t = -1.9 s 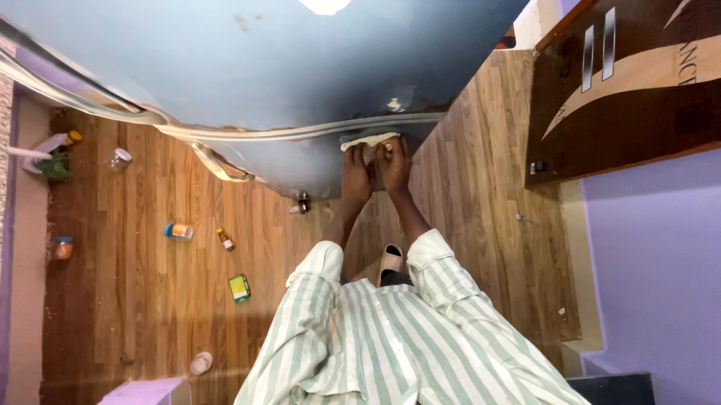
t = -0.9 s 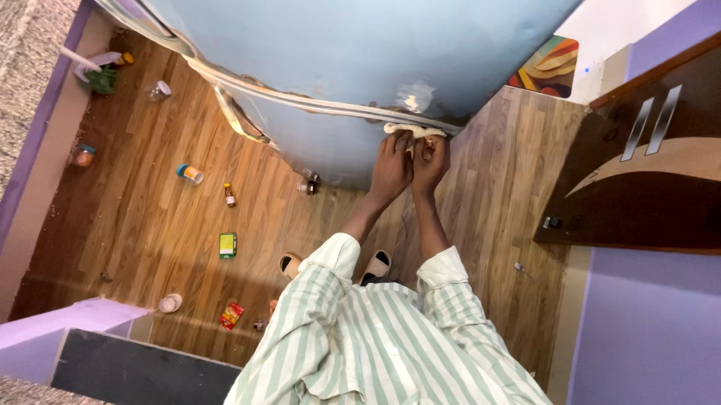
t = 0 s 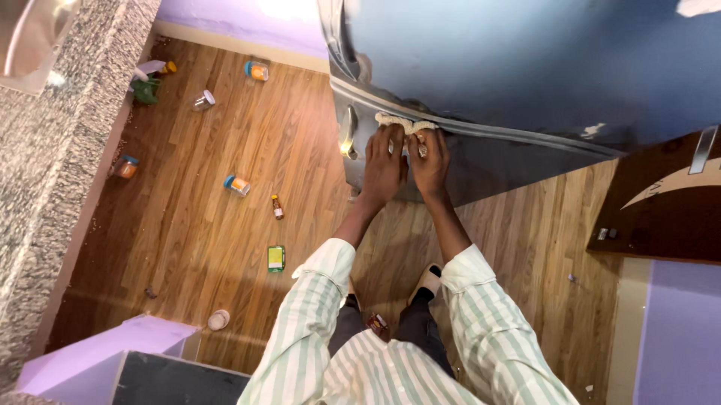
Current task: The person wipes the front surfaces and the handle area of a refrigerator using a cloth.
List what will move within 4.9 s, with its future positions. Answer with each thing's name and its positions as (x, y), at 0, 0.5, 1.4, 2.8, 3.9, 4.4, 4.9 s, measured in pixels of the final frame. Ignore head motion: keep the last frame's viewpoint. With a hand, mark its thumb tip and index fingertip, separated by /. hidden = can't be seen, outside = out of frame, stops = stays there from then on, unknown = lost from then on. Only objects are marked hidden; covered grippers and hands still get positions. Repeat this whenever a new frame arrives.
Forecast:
cream cleaning cloth: (406, 126) (395, 134) (409, 75) (480, 124) (557, 138) (550, 148) (515, 148)
left hand: (403, 159)/(401, 125) (387, 154)/(389, 131) (410, 97)/(404, 73) (468, 146)/(477, 129) (537, 156)/(558, 142) (532, 169)/(550, 155) (502, 169)/(515, 153)
right hand: (412, 137)/(419, 133) (401, 141)/(406, 139) (414, 87)/(416, 71) (477, 132)/(485, 123) (546, 146)/(566, 139) (543, 155)/(558, 147) (513, 154)/(522, 147)

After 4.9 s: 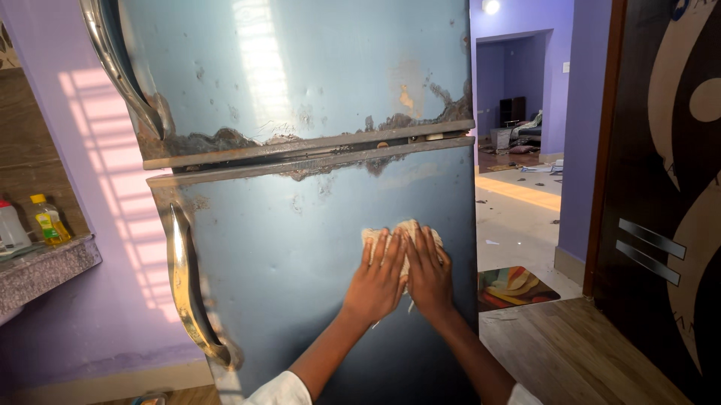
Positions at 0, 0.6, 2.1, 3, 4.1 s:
cream cleaning cloth: (402, 240) (322, 244) (201, 272) (280, 260) (347, 294)
left hand: (408, 276)/(402, 239) (327, 279)/(317, 243) (223, 301)/(186, 273) (290, 293)/(274, 255) (353, 326)/(345, 292)
right hand: (415, 261)/(409, 236) (335, 263)/(326, 237) (220, 288)/(193, 264) (293, 274)/(278, 251) (362, 302)/(353, 284)

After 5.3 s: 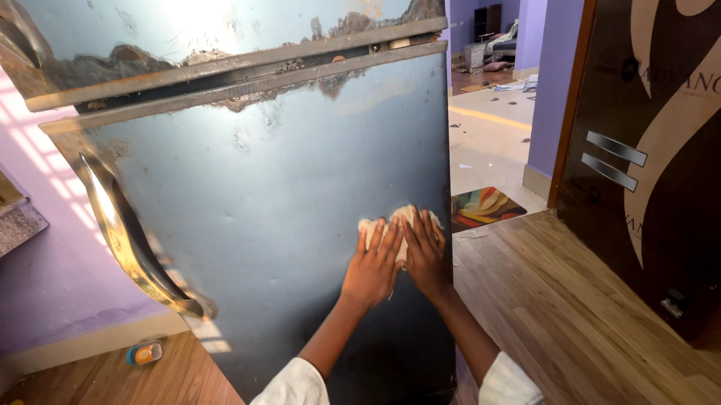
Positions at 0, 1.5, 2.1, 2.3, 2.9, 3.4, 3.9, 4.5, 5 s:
cream cleaning cloth: (400, 230) (336, 282) (298, 293) (282, 262) (235, 288) (228, 315) (289, 286) (338, 249) (398, 282)
left hand: (403, 262)/(399, 227) (341, 315)/(335, 281) (305, 321)/(297, 291) (286, 297)/(281, 263) (251, 312)/(221, 285) (242, 346)/(221, 322) (297, 315)/(284, 287) (334, 285)/(336, 251) (402, 319)/(401, 282)
right hand: (414, 242)/(406, 220) (347, 287)/(340, 270) (313, 298)/(302, 283) (297, 271)/(286, 250) (251, 301)/(232, 281) (243, 335)/(221, 317) (295, 301)/(289, 281) (347, 266)/(350, 242) (412, 297)/(411, 273)

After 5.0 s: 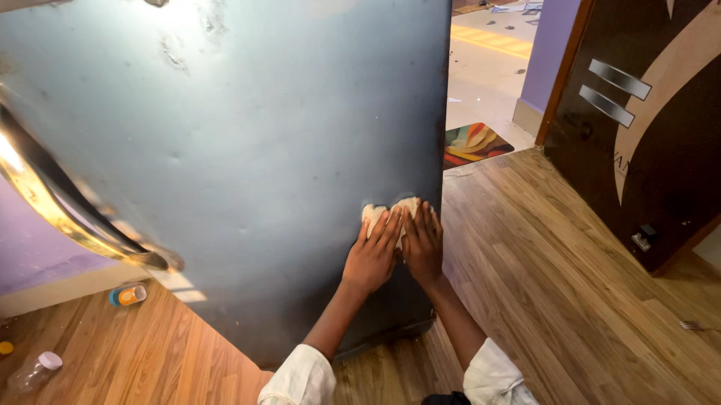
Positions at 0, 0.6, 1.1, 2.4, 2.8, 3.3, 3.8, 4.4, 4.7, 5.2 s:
cream cleaning cloth: (394, 217) (407, 221) (362, 235) (224, 260) (217, 279) (192, 299) (237, 281) (289, 261) (301, 282) (329, 245)
left hand: (398, 252)/(398, 217) (401, 261)/(412, 224) (359, 272)/(363, 236) (235, 288)/(215, 260) (240, 304)/(208, 275) (230, 312)/(185, 301) (268, 304)/(238, 278) (307, 289)/(292, 262) (320, 308)/(306, 280) (343, 275)/(334, 245)
right hand: (408, 231)/(408, 209) (420, 236)/(422, 215) (373, 246)/(371, 226) (238, 276)/(225, 255) (243, 282)/(226, 273) (208, 314)/(188, 304) (256, 287)/(251, 275) (310, 266)/(310, 257) (320, 287)/(320, 278) (350, 250)/(348, 240)

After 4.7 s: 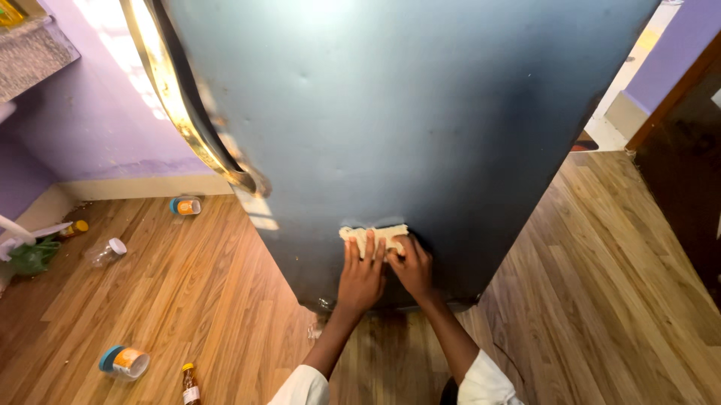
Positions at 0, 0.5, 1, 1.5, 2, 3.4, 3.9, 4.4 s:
cream cleaning cloth: (375, 237) (416, 209) (491, 209) (504, 219) (513, 234) (406, 259) (369, 251) (329, 245)
left hand: (386, 267)/(381, 237) (421, 243)/(422, 210) (486, 247)/(496, 211) (496, 256)/(510, 222) (495, 264)/(520, 237) (398, 292)/(410, 263) (368, 281)/(372, 254) (331, 271)/(330, 244)
right hand: (393, 247)/(397, 239) (436, 220)/(439, 209) (507, 222)/(515, 210) (511, 232)/(521, 223) (515, 249)/(537, 233) (422, 267)/(426, 256) (387, 257)/(391, 246) (347, 252)/(348, 239)

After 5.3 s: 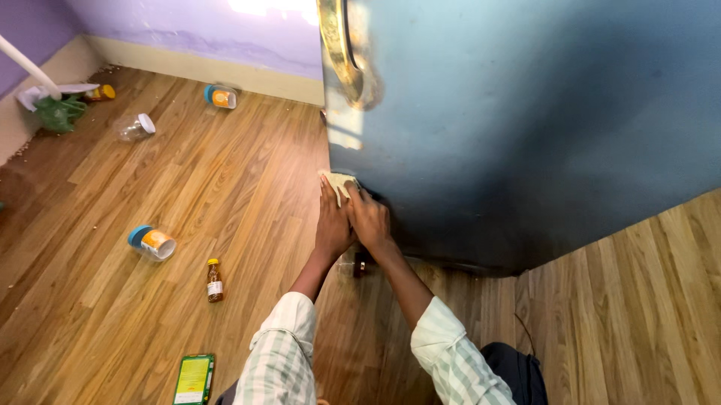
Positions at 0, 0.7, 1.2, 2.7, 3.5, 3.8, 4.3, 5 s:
cream cleaning cloth: (340, 185) (425, 220) (476, 237) (582, 253) (499, 243) (503, 255) (463, 252) (436, 235)
left hand: (362, 218)/(338, 185) (412, 247)/(425, 222) (458, 272)/(472, 242) (548, 282)/(575, 256) (474, 277)/(488, 251) (484, 278)/(495, 258) (460, 270)/(460, 255) (438, 243)/(430, 239)
right hand: (349, 203)/(349, 184) (440, 231)/(447, 224) (490, 245)/(499, 241) (597, 261)/(611, 254) (520, 255)/(527, 249) (513, 262)/(519, 256) (472, 258)/(482, 254) (443, 243)/(451, 243)

